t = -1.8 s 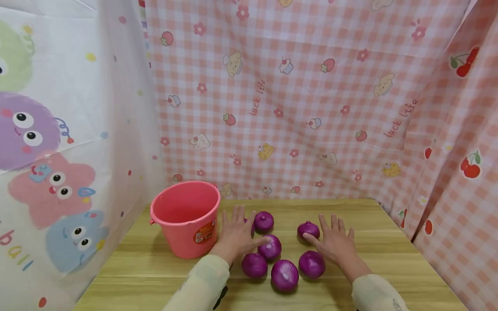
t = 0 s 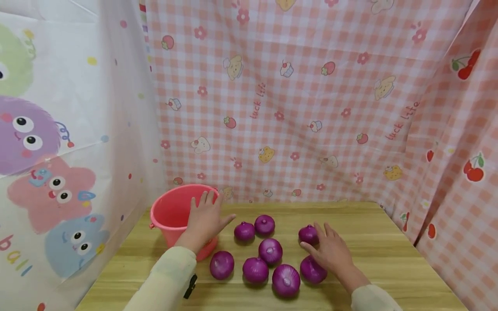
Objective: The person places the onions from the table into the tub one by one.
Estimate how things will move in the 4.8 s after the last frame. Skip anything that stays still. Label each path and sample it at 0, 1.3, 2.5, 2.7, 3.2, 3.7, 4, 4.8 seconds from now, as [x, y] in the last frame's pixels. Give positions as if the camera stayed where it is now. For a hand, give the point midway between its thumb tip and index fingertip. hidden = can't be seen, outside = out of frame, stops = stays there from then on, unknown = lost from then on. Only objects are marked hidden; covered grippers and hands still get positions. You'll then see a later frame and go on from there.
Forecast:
purple onion: [313, 270] [313, 270] [314, 268] [313, 268] [312, 268] [310, 261] [305, 252] [288, 241]
left hand: [229, 202] [181, 208] [175, 210] stops
right hand: [305, 228] [304, 234] [309, 258] [309, 260] [308, 260] [305, 253] [302, 245] [286, 234]

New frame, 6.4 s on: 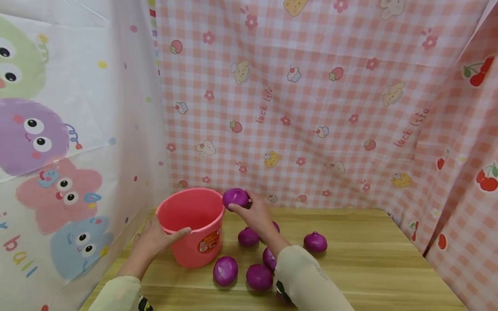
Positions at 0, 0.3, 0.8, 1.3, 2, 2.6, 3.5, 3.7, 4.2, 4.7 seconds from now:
purple onion: [236, 200] [226, 199] [210, 201] [206, 223] hidden hidden hidden hidden hidden hidden
right hand: [235, 195] [224, 195] [209, 196] [208, 195] [228, 197] [249, 202] [275, 218] [279, 228] [288, 247] [292, 268]

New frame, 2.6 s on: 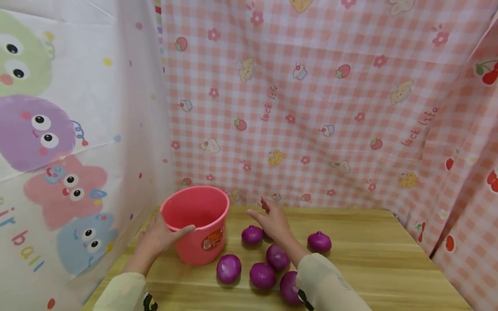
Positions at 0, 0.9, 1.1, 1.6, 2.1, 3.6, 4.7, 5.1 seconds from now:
purple onion: [291, 288] [291, 288] [291, 288] [291, 288] [291, 288] [293, 288] [287, 270] [282, 262]
right hand: [253, 201] [278, 216] [283, 227] [292, 246] [295, 267] [290, 279] [287, 261] [283, 253]

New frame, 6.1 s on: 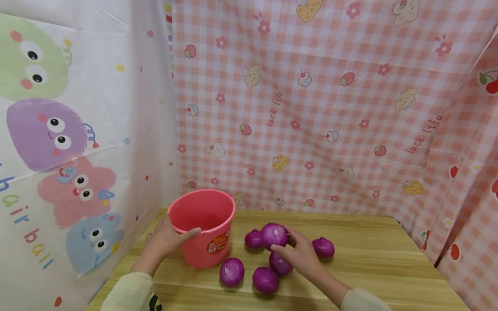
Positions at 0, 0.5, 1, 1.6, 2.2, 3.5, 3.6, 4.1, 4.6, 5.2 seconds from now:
purple onion: [274, 237] [260, 222] [248, 208] [230, 198] [215, 207] [215, 226] stops
right hand: [274, 230] [261, 216] [249, 203] [232, 194] [218, 198] [251, 194] [255, 195] [280, 199] [309, 205] [327, 224]

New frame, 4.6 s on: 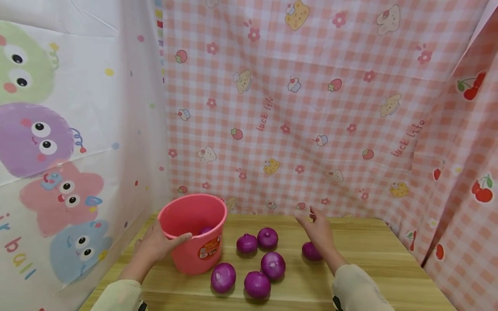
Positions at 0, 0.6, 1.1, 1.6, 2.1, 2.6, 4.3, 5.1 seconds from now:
purple onion: [311, 251] [311, 251] [311, 251] [313, 251] [313, 251] [313, 251] [306, 239] [298, 233]
right hand: [300, 208] [318, 226] [315, 237] [312, 241] [311, 243] [311, 243] [305, 233] [296, 228]

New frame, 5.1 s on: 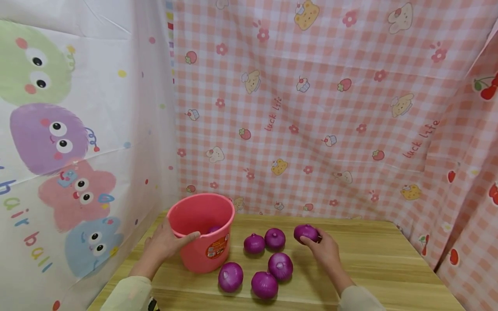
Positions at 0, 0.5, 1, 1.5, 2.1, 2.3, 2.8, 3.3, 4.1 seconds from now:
purple onion: [307, 234] [296, 229] [284, 221] [273, 217] [258, 211] [252, 208] [240, 206] [227, 207] [212, 229]
right hand: [304, 229] [295, 224] [284, 216] [273, 212] [258, 206] [254, 203] [242, 201] [228, 201] [222, 204]

